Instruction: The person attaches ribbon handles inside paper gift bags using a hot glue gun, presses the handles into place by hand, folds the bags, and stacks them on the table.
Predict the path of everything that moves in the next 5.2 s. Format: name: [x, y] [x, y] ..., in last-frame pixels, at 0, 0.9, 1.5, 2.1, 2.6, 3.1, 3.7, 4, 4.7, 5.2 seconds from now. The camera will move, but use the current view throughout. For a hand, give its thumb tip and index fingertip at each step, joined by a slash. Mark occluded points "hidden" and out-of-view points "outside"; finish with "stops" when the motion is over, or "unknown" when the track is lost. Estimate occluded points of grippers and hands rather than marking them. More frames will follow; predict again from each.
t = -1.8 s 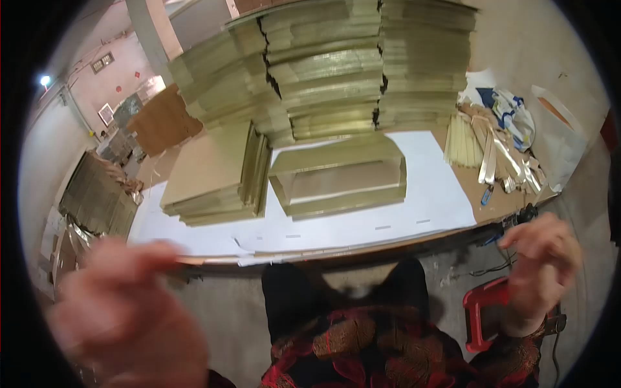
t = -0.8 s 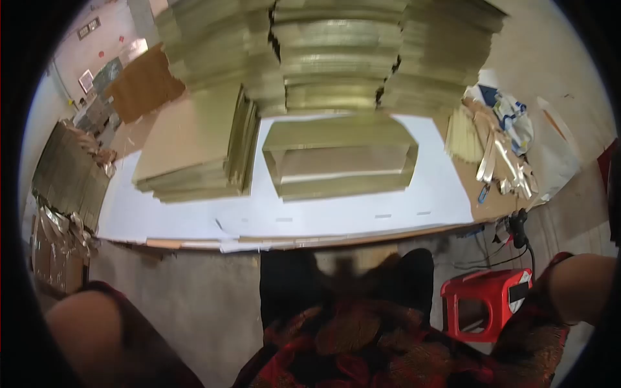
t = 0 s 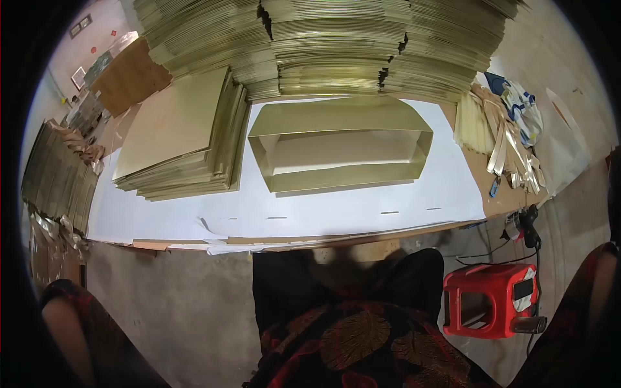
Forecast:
open gold paper gift bag: [341, 144] [346, 137] [346, 134] [345, 124] [342, 126] stops
bundle of champagne satin ribbons: [507, 141] [507, 141] [507, 141] [503, 124] [503, 114] [526, 81] [535, 82] [515, 107] [465, 120] [458, 121]
left hand: [250, 357]/[245, 303] [348, 209]/[344, 175] [351, 217]/[345, 179] [347, 214]/[341, 178] stops

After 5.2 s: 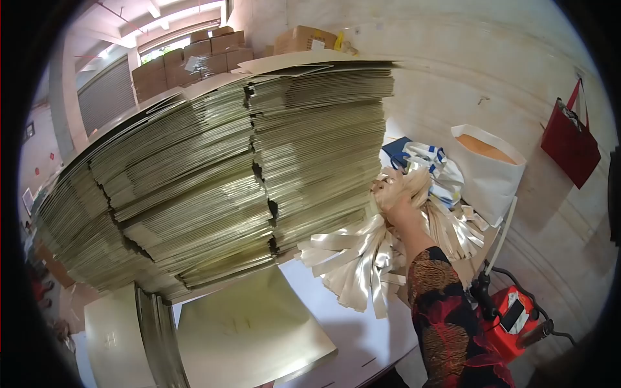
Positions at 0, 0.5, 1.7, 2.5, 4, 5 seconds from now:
open gold paper gift bag: [252, 332] [252, 332] [254, 332] [252, 333] [208, 387] [249, 337]
bundle of champagne satin ribbons: [367, 247] [369, 246] [374, 247] [376, 250] [385, 274] [385, 274]
small blue thread snips: [431, 291] [431, 291] [431, 291] [431, 291] outside hidden
right hand: [383, 206]/[407, 200] [386, 197]/[392, 196] [373, 271]/[357, 266] [407, 221]/[404, 226] outside [403, 308]/[400, 303]

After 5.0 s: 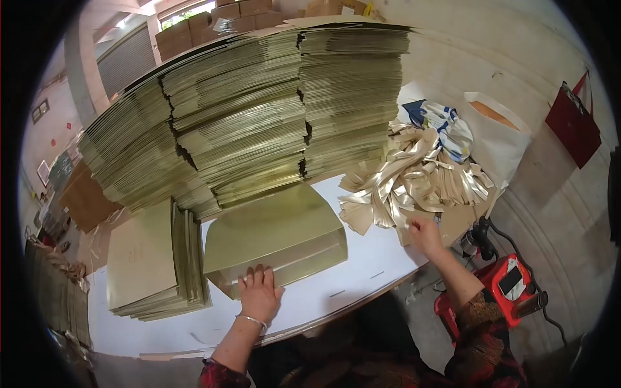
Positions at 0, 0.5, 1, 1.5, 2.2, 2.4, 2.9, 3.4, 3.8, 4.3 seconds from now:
champagne ribbon handle: hidden hidden [408, 208] [358, 261] [356, 295] [354, 293] [354, 293] [353, 298] [352, 309] [370, 351]
left hand: [279, 288]/[271, 268] [281, 285]/[267, 267] [281, 285]/[267, 268] [287, 289]/[270, 267] [295, 285]/[295, 279] [295, 286]/[294, 281] [301, 283]/[297, 278] [298, 287]/[291, 278] [286, 292]/[282, 286] [271, 286]/[266, 281]
right hand: [410, 227]/[407, 223] [415, 213]/[416, 204] [406, 213]/[405, 207] [323, 296]/[320, 289] [306, 295]/[306, 300] [309, 296]/[307, 298] [310, 299]/[308, 301] [301, 302]/[299, 304] [315, 328]/[310, 334] outside/[481, 379]

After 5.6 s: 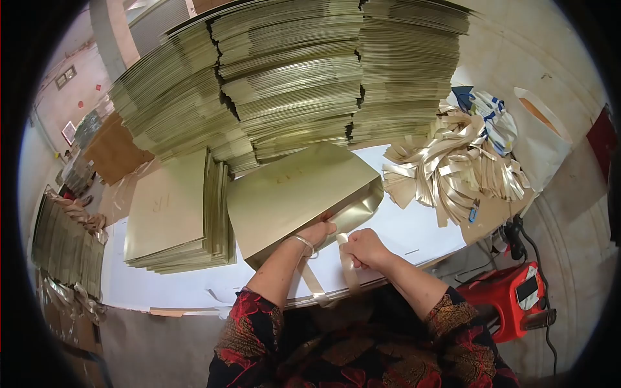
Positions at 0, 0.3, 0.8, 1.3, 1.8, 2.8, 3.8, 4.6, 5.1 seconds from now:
champagne ribbon handle: [335, 296] [342, 315] [343, 317] [345, 312] [343, 315] [345, 310] stops
black and red hot glue gun: [513, 239] [513, 239] [513, 239] [513, 239] [513, 239] hidden [413, 265] [395, 257] [393, 260]
left hand: [337, 227]/[336, 219] [336, 229]/[335, 223] [339, 234]/[335, 227] [287, 255]/[285, 239] [290, 263]/[289, 258] [349, 250]/[350, 247] [339, 239]/[337, 240] [340, 255]/[344, 253] [304, 291]/[309, 281]
right hand: [343, 247]/[351, 255] [339, 246]/[349, 254] [348, 252]/[355, 245] [343, 223]/[341, 211] [363, 236]/[367, 234] [496, 214]/[503, 214] [419, 299]/[415, 271] [396, 288]/[397, 270] [396, 292]/[396, 274]

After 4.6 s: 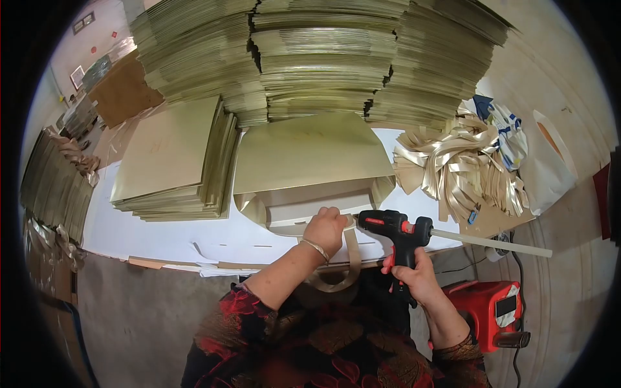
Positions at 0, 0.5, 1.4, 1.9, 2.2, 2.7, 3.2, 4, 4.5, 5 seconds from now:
open gold paper gift bag: [313, 173] [316, 174] [310, 170] [312, 170] [316, 171] [319, 173] [318, 173] [320, 172] [322, 164] [324, 163]
black and red hot glue gun: [398, 238] [394, 240] [350, 231] [352, 230] [331, 226] [321, 224] [346, 221] [412, 225] [525, 242] [506, 248]
left hand: [339, 226]/[343, 225] [296, 258]/[304, 247] [291, 257]/[296, 246] [291, 259]/[295, 250] [294, 262]/[299, 255] [297, 262]/[302, 255] [297, 261]/[302, 255] [296, 260]/[302, 255] [280, 203]/[286, 200] [320, 222]/[314, 203]
right hand: [393, 270]/[396, 252] [391, 275]/[394, 256] [355, 270]/[354, 252] [359, 272]/[354, 246] [337, 264]/[335, 240] [323, 262]/[322, 241] [343, 257]/[346, 237] [408, 265]/[414, 234] [515, 255]/[524, 248] [425, 215]/[435, 201]

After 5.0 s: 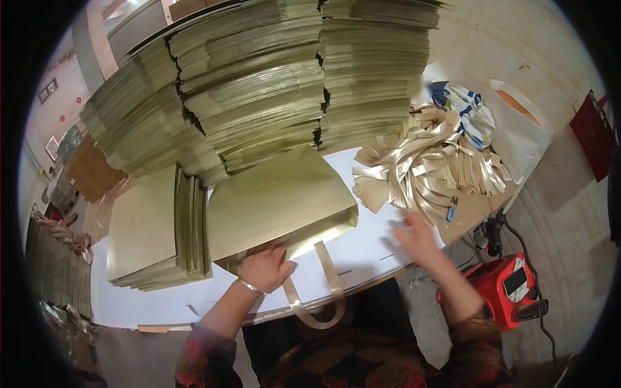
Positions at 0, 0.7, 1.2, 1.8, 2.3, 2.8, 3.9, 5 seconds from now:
open gold paper gift bag: [281, 209] [279, 204] [280, 213] [277, 220] [275, 221] [240, 268] [287, 222] [293, 225]
champagne ribbon handle: [322, 323] [304, 331] [313, 320] [310, 317] [318, 319] hidden [283, 167] [289, 168]
champagne ribbon handle: hidden hidden hidden hidden hidden [373, 247] [367, 256] [363, 259]
left hand: [291, 266]/[283, 248] [273, 270]/[271, 253] [330, 270]/[322, 253] [304, 257]/[282, 243] [308, 214]/[307, 211] [255, 319]/[255, 300] [299, 260]/[295, 252] [301, 266]/[298, 257]
right hand: [393, 232]/[402, 214] [354, 222]/[357, 222] [358, 227]/[356, 224] [373, 233]/[369, 225] [425, 171]/[424, 169] [325, 327]/[313, 323] [311, 285]/[306, 285] [300, 287]/[298, 285]

